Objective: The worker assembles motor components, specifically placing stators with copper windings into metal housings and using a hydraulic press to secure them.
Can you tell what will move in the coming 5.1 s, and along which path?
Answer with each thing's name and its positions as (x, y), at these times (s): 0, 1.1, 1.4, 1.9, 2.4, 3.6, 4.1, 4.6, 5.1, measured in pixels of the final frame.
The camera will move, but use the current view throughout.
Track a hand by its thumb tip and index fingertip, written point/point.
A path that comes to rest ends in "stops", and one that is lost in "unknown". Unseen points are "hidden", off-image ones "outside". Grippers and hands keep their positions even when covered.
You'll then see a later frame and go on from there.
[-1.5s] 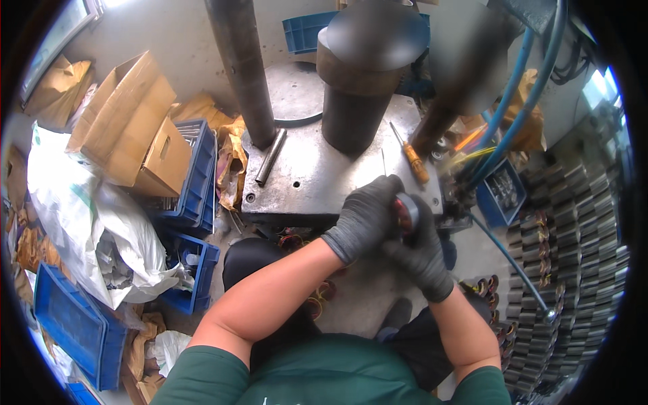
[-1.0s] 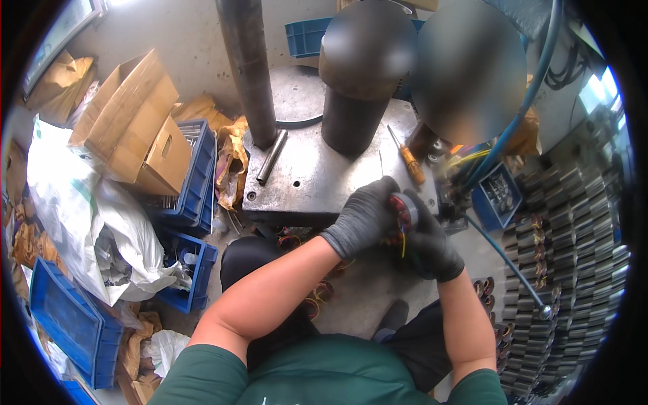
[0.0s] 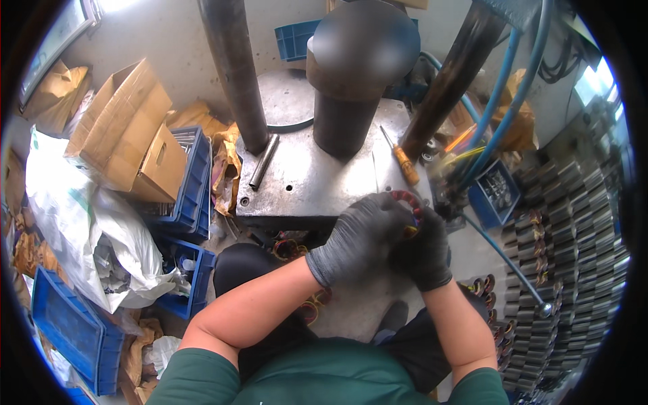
stator with red copper windings: (405, 211) (411, 223) (399, 216) (394, 213) (392, 211) (392, 218) (370, 188) (350, 25) (350, 1)
left hand: (403, 231)/(414, 222) (400, 237)/(403, 183) (396, 234)/(391, 179) (392, 238)/(380, 174) (396, 240)/(381, 174) (389, 248)/(388, 187) (345, 191)/(382, 179) (367, 50)/(339, 0) (375, 8)/outside
right hand: (428, 207)/(400, 197) (452, 218)/(419, 186) (438, 216)/(425, 193) (428, 219)/(418, 201) (426, 216)/(414, 196) (428, 226)/(427, 199) (422, 214)/(423, 201) (398, 210)/(413, 211) (383, 229)/(384, 224)

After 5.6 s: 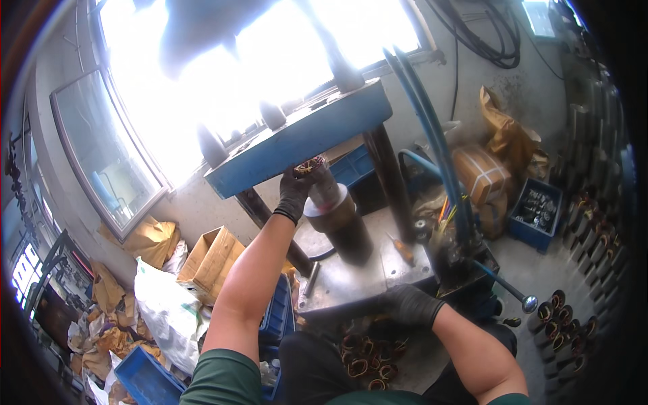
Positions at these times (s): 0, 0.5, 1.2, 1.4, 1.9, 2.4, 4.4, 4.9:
left hand: (323, 169)/(305, 161) (319, 169)/(304, 158) (319, 176)/(305, 158) (318, 175)/(305, 159) (320, 178)/(305, 160) (321, 174)/(305, 159) (339, 390)/(337, 388) outside
right hand: (383, 312)/(381, 308) (385, 315)/(384, 311) (389, 321)/(384, 317) (389, 320)/(381, 315) (390, 325)/(383, 322) (396, 330)/(393, 326) (344, 137)/(330, 133) unknown

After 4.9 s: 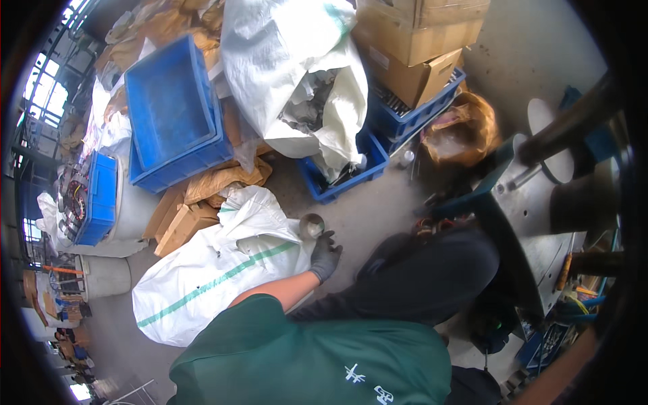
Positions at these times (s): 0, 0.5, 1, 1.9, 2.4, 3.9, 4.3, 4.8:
shiny steel motor housing: (312, 226) (321, 219) (463, 151) hidden hidden hidden hidden hidden
blue press lever with chrome knob: hidden hidden hidden (568, 356) (569, 355) (558, 373) (552, 379) (532, 375)
left hand: (339, 245)/(330, 232) (326, 228)/(317, 226) (428, 135)/(448, 129) unknown

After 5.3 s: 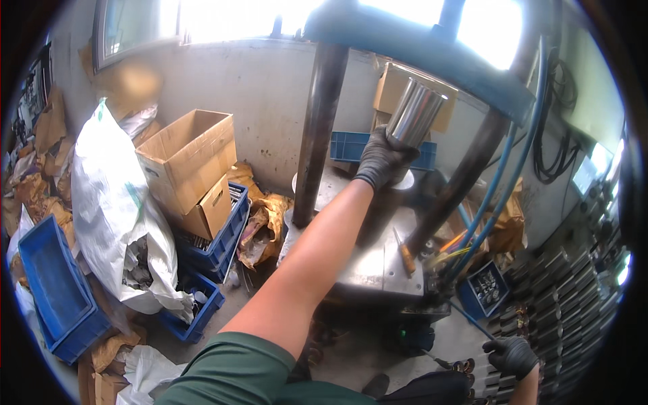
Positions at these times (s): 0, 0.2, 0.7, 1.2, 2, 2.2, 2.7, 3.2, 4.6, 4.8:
shiny steel motor housing: (416, 113) (418, 113) (414, 113) (409, 113) (409, 116) (408, 118) (406, 117) (403, 122) (396, 139) (399, 139)
blue press lever with chrome knob: (477, 325) (470, 333) (460, 338) (464, 338) (485, 313) (489, 294) (460, 342) (462, 340) (466, 331) (465, 336)
right hand: (488, 359)/(486, 351) (476, 375)/(474, 371) (456, 384)/(462, 381) (457, 381)/(465, 379) (509, 305)/(516, 294) (526, 258)/(536, 241) (455, 385)/(457, 380) (461, 380)/(463, 379) (467, 376)/(469, 368) (464, 386)/(465, 379)

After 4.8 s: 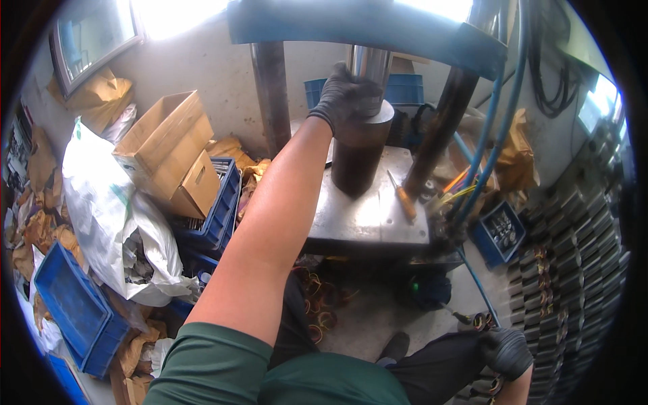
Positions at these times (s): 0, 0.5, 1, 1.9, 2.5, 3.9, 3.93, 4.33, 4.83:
shiny steel motor housing: (370, 72) (370, 75) (369, 77) (367, 78) (375, 101) (343, 209) stops
dull gray metal support sleeve: hidden hidden hidden hidden hidden (363, 224) (364, 225) (367, 223) (390, 234)
blue press lever with chrome knob: (481, 290) (482, 290) (483, 287) (501, 243) (511, 250) (505, 288) stops
left hand: (383, 88)/(359, 73) (381, 91)/(359, 76) (383, 93)/(359, 77) (382, 88)/(345, 62) (387, 132)/(351, 90) (335, 177)/(326, 167) (336, 178)/(327, 168) (338, 171)/(328, 164) (334, 168)/(330, 170)
right hand: (484, 349)/(484, 340) (487, 345)/(487, 334) (491, 340)/(488, 331) (539, 205)/(543, 210) (540, 225)/(547, 197) (346, 235)/(364, 197) (346, 235)/(364, 198) (351, 233)/(363, 198) (384, 250)/(409, 211)

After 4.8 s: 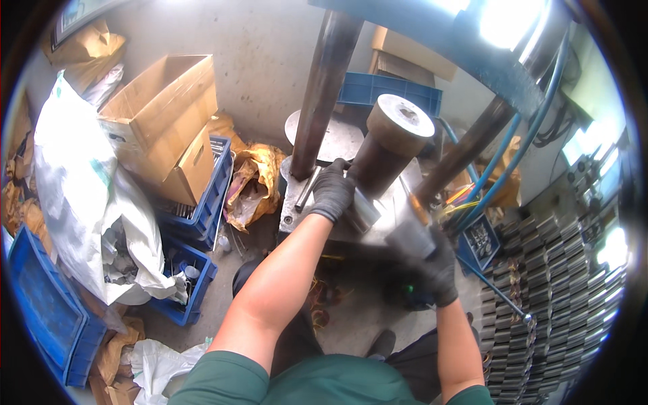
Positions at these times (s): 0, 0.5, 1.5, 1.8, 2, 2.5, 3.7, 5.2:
shiny steel motor housing: (360, 212) (363, 211) (421, 305) (467, 323) (460, 346) (448, 350) hidden hidden
dull gray metal support sleeve: (411, 241) (427, 110) (387, 89) (387, 89) (387, 89) (387, 89) hidden hidden
left hand: (354, 168)/(346, 168) (353, 164)/(347, 168) (402, 260)/(415, 255) (356, 208)/(372, 203) (361, 211)/(364, 205) (367, 215)/(369, 208) (375, 222)/(371, 212) (382, 226)/(376, 218)
right hand: (408, 257)/(429, 221) (415, 124)/(440, 102) (431, 308)/(427, 308) (472, 321)/(470, 323) (463, 349)/(460, 351) (462, 349)/(465, 351) (400, 312)/(399, 306) (356, 307)/(355, 305)

